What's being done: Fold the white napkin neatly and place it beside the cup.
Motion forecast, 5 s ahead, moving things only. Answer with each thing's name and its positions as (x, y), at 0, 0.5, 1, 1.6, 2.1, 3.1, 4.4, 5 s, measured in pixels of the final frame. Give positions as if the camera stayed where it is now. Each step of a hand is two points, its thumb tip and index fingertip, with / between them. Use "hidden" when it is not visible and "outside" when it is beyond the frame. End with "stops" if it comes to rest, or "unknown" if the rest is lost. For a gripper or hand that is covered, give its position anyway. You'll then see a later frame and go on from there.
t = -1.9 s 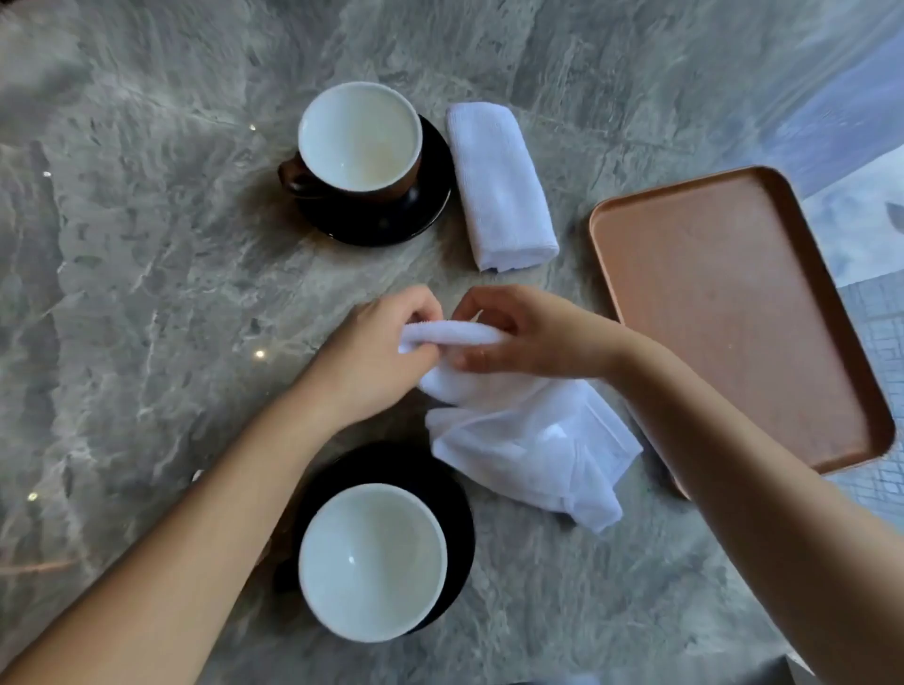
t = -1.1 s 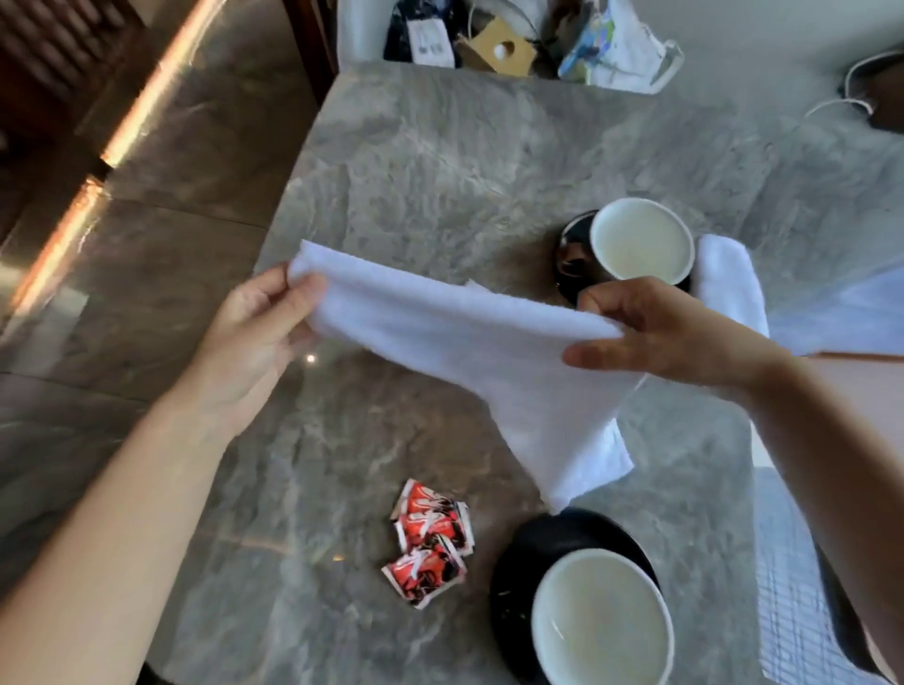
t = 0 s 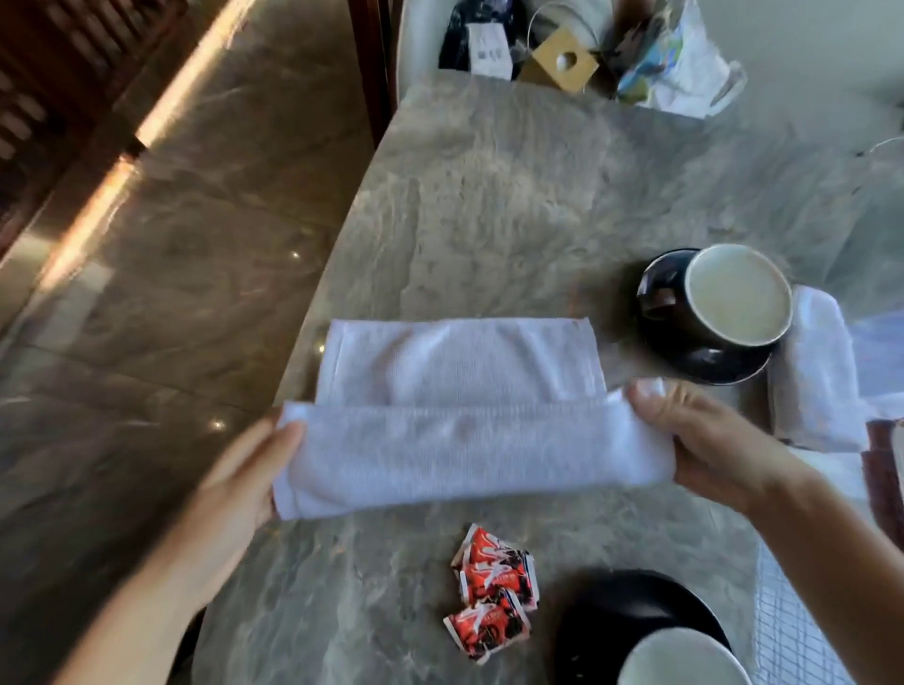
white cloth napkin: (469, 421) (470, 418) (465, 409) (466, 411) (459, 413) (469, 410) (448, 413) (381, 428)
left hand: (311, 433)/(326, 415) (331, 366)/(347, 384) (334, 345)/(327, 374) (440, 416)/(438, 356) (396, 423)/(357, 361) (451, 455)/(444, 410) (553, 439)/(586, 456) (365, 487)/(350, 493)
right hand: (631, 392)/(592, 411) (593, 335)/(607, 369) (585, 322)/(591, 346) (446, 414)/(452, 355) (532, 401)/(551, 339) (583, 387)/(597, 336) (573, 348)/(574, 340) (405, 363)/(384, 332)

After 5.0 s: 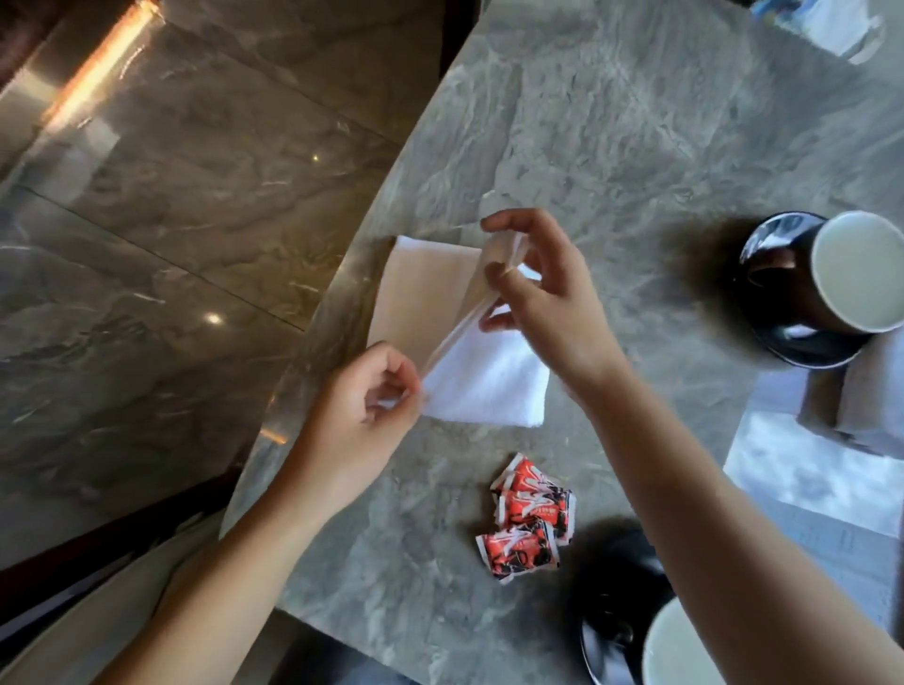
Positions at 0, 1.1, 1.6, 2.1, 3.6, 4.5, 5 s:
white cloth napkin: (459, 336) (453, 310) (456, 324) (459, 332) (524, 290) (551, 354) (542, 357)
left hand: (426, 395)/(419, 397) (430, 354)/(436, 281) (446, 350)/(424, 268) (453, 356)/(438, 274) (456, 327)/(481, 305) (504, 377)/(481, 388) (499, 384)/(487, 390)
right hand: (497, 272)/(483, 230) (406, 323)/(415, 259) (438, 337)/(484, 264) (512, 322)/(500, 281) (591, 360)/(577, 338) (627, 319)/(635, 286) (617, 311)/(592, 274)

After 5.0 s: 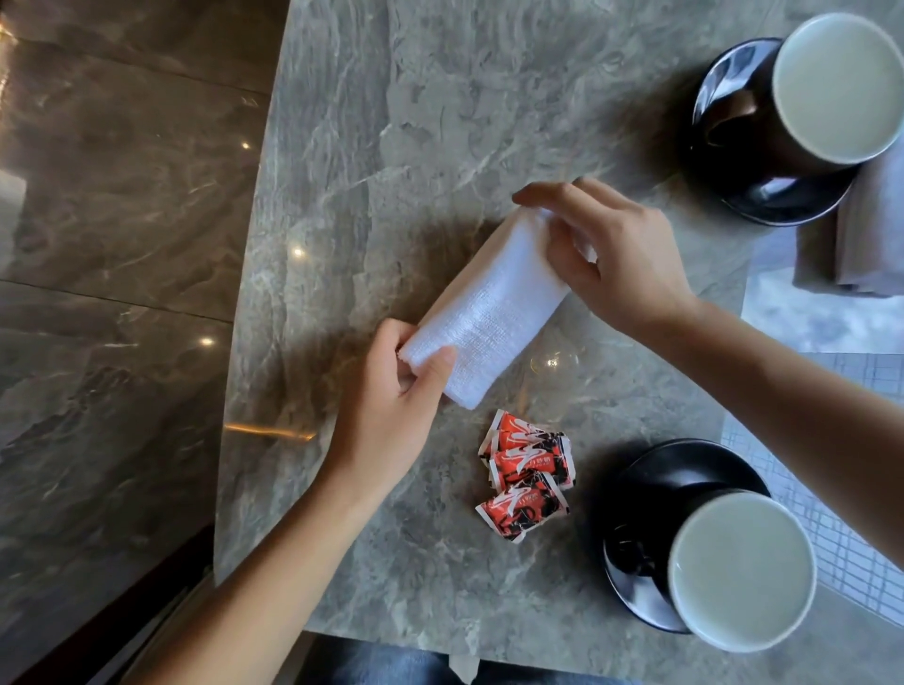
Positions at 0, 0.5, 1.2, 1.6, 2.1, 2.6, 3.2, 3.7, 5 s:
white cloth napkin: (489, 304) (476, 300) (488, 293) (482, 292) (475, 293) (466, 297) (465, 297) (515, 300) (891, 571)
left hand: (450, 347)/(437, 358) (418, 324)/(385, 313) (490, 385)/(491, 291) (486, 392)/(489, 294) (473, 400)/(483, 303) (471, 404)/(482, 308) (480, 397)/(488, 299) (477, 320)/(462, 282) (826, 635)/(798, 615)
right hand: (560, 225)/(522, 191) (551, 240)/(536, 205) (558, 240)/(537, 202) (483, 259)/(465, 198) (486, 258)/(465, 189) (478, 262)/(458, 196) (481, 259)/(463, 200) (596, 254)/(607, 249) (861, 470)/(861, 442)

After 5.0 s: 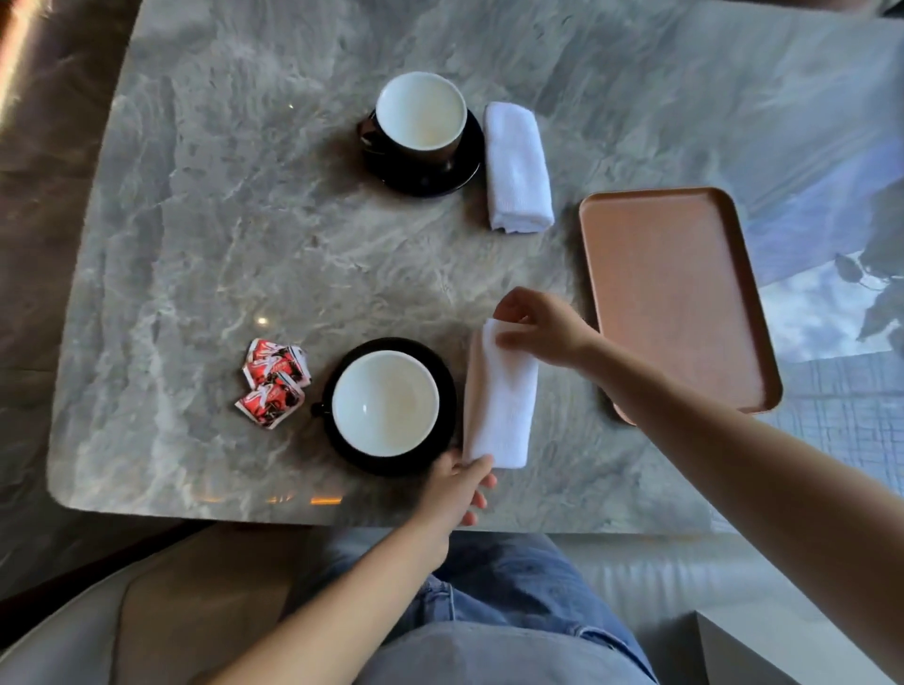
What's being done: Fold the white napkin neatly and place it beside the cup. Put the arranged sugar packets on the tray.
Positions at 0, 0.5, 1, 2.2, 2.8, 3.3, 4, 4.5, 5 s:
white cloth napkin: (501, 394) (485, 406) (491, 425) stops
red sugar packets: (273, 383) (273, 383) (273, 378) (223, 382) (219, 380) (224, 367) (212, 365) (309, 336) (491, 291)
left hand: (491, 458)/(488, 456) (457, 465)/(457, 485) (259, 414)/(249, 404) (203, 377)/(223, 359) (195, 379)/(197, 354) (173, 333)/(211, 330) (178, 363)/(192, 338) (263, 292)/(305, 291) (488, 275)/(500, 277)
right hand: (502, 340)/(496, 321) (474, 355)/(474, 334) (363, 310)/(357, 306) (185, 361)/(157, 345) (292, 344)/(294, 332) (205, 341)/(200, 324) (262, 313)/(253, 304) (288, 301)/(258, 285) (500, 241)/(469, 251)

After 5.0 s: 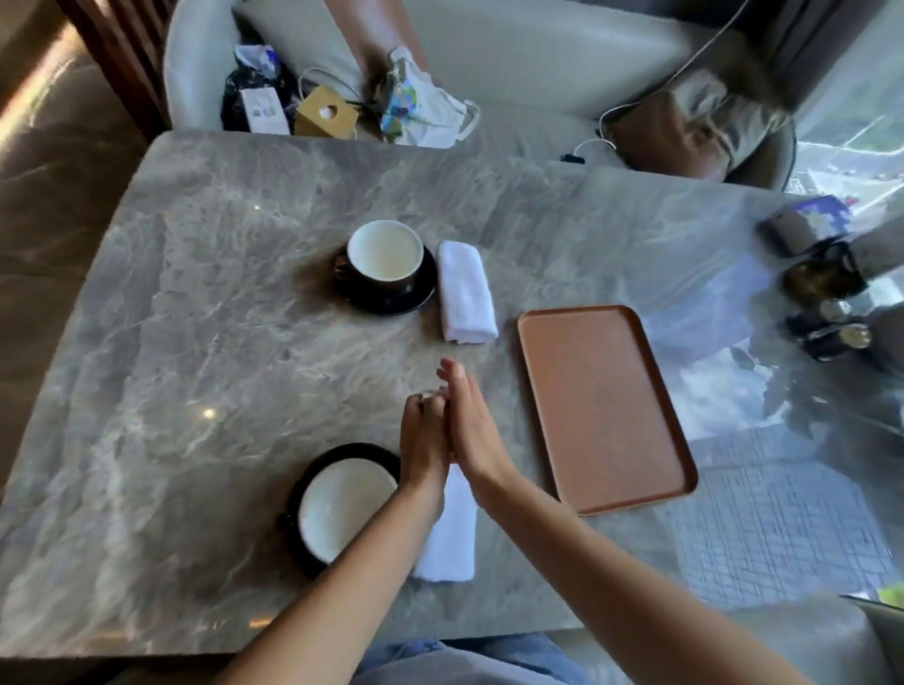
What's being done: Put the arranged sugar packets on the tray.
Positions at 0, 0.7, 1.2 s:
red sugar packets: (442, 403) (557, 368) (550, 329)
left hand: (439, 392)/(449, 390) (553, 340)/(562, 357) (554, 324)/(565, 324)
right hand: (447, 368)/(422, 375) (567, 372)/(555, 351) (559, 332)/(556, 314)

